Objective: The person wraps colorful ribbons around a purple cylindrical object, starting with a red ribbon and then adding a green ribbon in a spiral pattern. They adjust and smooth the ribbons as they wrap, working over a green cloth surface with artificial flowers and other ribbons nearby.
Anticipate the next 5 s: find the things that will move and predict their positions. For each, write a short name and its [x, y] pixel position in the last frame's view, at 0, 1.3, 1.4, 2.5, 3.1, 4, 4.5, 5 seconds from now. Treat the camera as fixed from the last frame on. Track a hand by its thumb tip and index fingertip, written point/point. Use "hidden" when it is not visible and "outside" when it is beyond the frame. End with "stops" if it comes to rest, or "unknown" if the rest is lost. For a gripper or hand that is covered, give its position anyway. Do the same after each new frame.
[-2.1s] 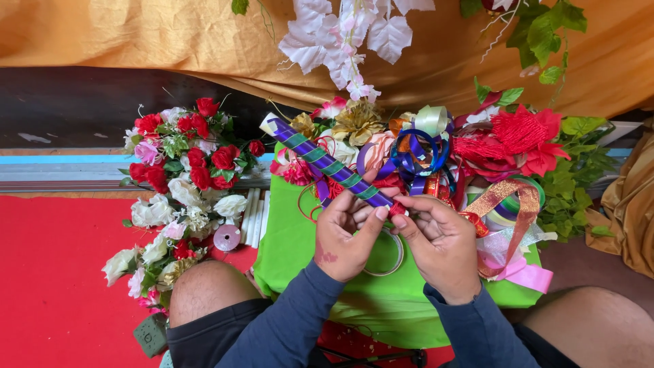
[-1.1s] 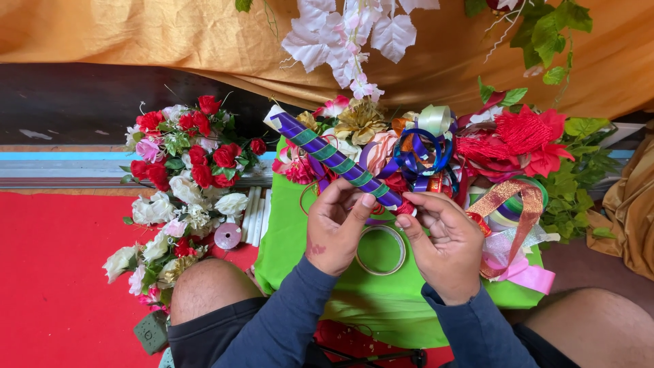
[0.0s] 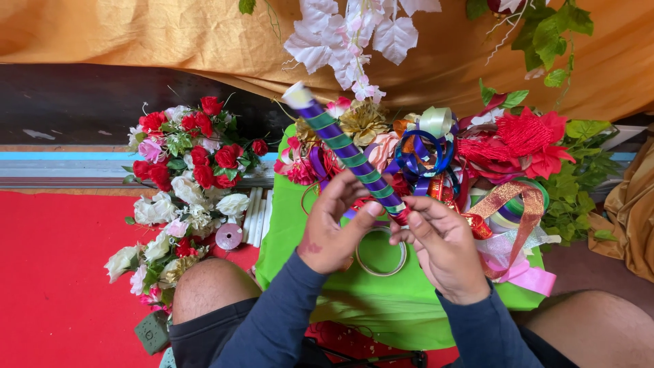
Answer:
purple tube with green spiral ribbon: [350, 155] [410, 220] [412, 222] [348, 204] [314, 186] [348, 219] [355, 219] [374, 211]
short copper glitter ribbon strip: hidden hidden hidden [339, 258] [339, 258] [404, 228] [399, 220] [414, 222]
left hand: [383, 206]/[373, 166] [412, 247]/[395, 216] [413, 254]/[398, 215] [360, 207]/[339, 204] [316, 181]/[322, 175] [380, 216]/[387, 196] [398, 224]/[389, 199] [378, 208]/[393, 207]
right hand: [413, 216]/[402, 201] [426, 212]/[431, 182] [428, 216]/[435, 181] [423, 214]/[414, 200] [343, 273]/[345, 251] [429, 240]/[428, 236] [396, 229]/[398, 218] [424, 223]/[425, 217]

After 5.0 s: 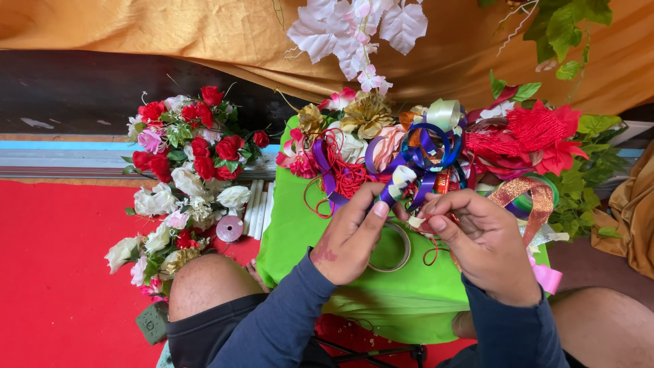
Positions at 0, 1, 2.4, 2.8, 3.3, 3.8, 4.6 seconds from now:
purple tube with green spiral ribbon: [380, 208] [395, 218] [397, 221] [393, 236] [389, 242] [385, 258] [397, 251]
short copper glitter ribbon strip: [421, 219] [417, 219] [418, 216] [414, 218] [413, 219] [409, 232] [416, 241]
left hand: [384, 205]/[400, 203] [403, 217]/[410, 223] [401, 214]/[411, 226] [401, 215]/[412, 234] [401, 215]/[413, 233] [396, 228]/[422, 246] [407, 231]/[412, 255]
right hand: [431, 220]/[431, 214] [421, 216]/[429, 209] [415, 221]/[427, 214] [418, 221]/[429, 214] [418, 223]/[428, 215] [419, 236]/[429, 220] [428, 240]/[413, 226]

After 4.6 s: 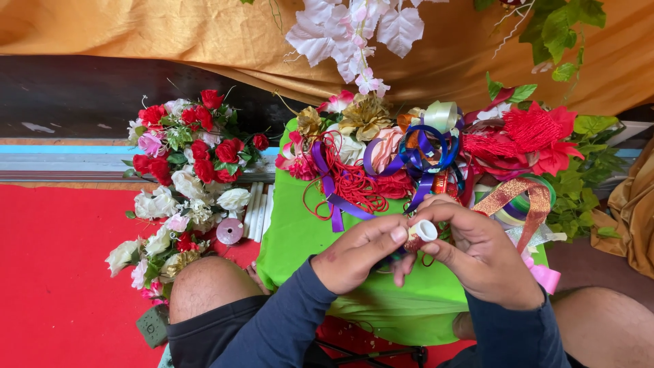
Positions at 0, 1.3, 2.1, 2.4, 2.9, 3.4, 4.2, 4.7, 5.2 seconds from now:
purple tube with green spiral ribbon: [395, 251] [393, 265] [400, 218] [398, 232] [394, 254] [397, 272] [373, 249] [383, 249] [399, 236]
short copper glitter ribbon strip: [414, 241] [414, 236] [416, 208] [417, 210] [415, 219] [418, 238] [381, 204] [400, 214] [422, 211]
left hand: [405, 231]/[410, 255] [401, 233]/[422, 255] [397, 218]/[416, 217] [398, 218]/[415, 232] [398, 226]/[419, 248] [399, 239]/[429, 276] [369, 202]/[390, 233] [386, 212]/[405, 240] [401, 228]/[415, 214]
right hand: [425, 240]/[411, 226] [430, 235]/[428, 215] [431, 216]/[435, 211] [430, 217]/[437, 214] [429, 222]/[437, 215] [428, 243]/[415, 224] [435, 209]/[425, 198] [418, 226]/[418, 212] [437, 215]/[447, 213]

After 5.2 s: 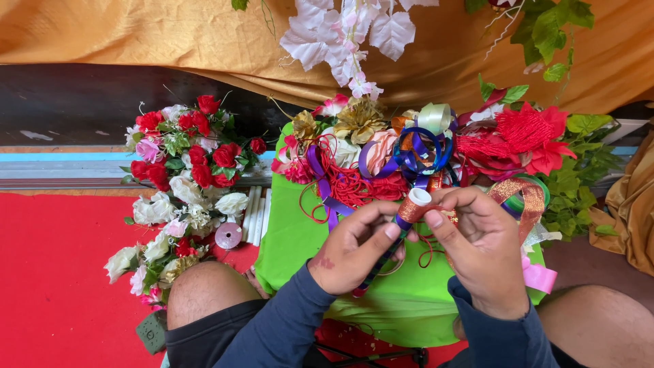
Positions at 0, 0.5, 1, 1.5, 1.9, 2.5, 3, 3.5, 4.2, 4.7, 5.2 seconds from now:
purple tube with green spiral ribbon: [393, 237] [380, 222] [372, 221] [383, 219] [395, 235] [391, 252] [388, 247] [392, 220] [370, 237] [373, 237] [395, 224]
short copper glitter ribbon strip: [415, 212] [430, 205] [439, 222] [419, 219] [444, 214] [441, 216] [439, 216] [426, 214] [441, 216] [431, 219] [423, 222]
left hand: [395, 229]/[408, 215] [398, 227]/[400, 212] [392, 225]/[377, 205] [404, 229]/[387, 204] [402, 227]/[405, 204] [403, 226]/[411, 210] [392, 220]/[405, 209] [400, 221]/[397, 208] [368, 204]/[378, 203] [374, 209]/[390, 201] [393, 222]/[402, 218]
right hand: [430, 216]/[440, 213] [455, 215]/[466, 212] [471, 221]/[482, 214] [411, 228]/[419, 212] [423, 214]/[432, 215] [418, 213]/[426, 217] [417, 216]/[426, 217] [413, 225]/[421, 226] [429, 224]/[440, 216] [420, 226]/[427, 219] [414, 227]/[422, 224]

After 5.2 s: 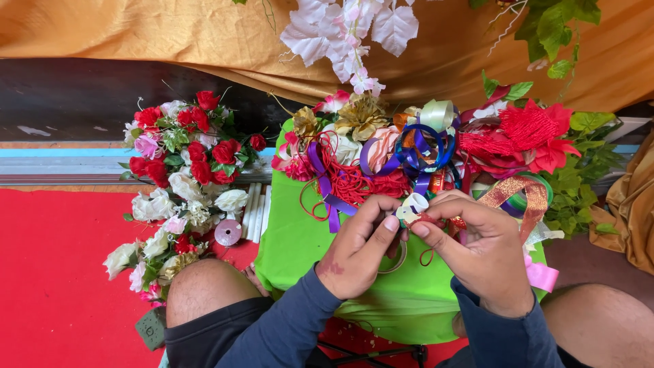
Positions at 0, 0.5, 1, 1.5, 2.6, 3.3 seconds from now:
purple tube with green spiral ribbon: [398, 222] [398, 219] [398, 218] [397, 218] [392, 220] [389, 232]
short copper glitter ribbon strip: [425, 220] [427, 217] [427, 216] [427, 216] [423, 216] [410, 224]
left hand: [395, 220]/[404, 216] [395, 223]/[402, 214] [396, 223]/[403, 210] [395, 222]/[401, 211] [401, 220]/[394, 220] [392, 217]/[392, 229]

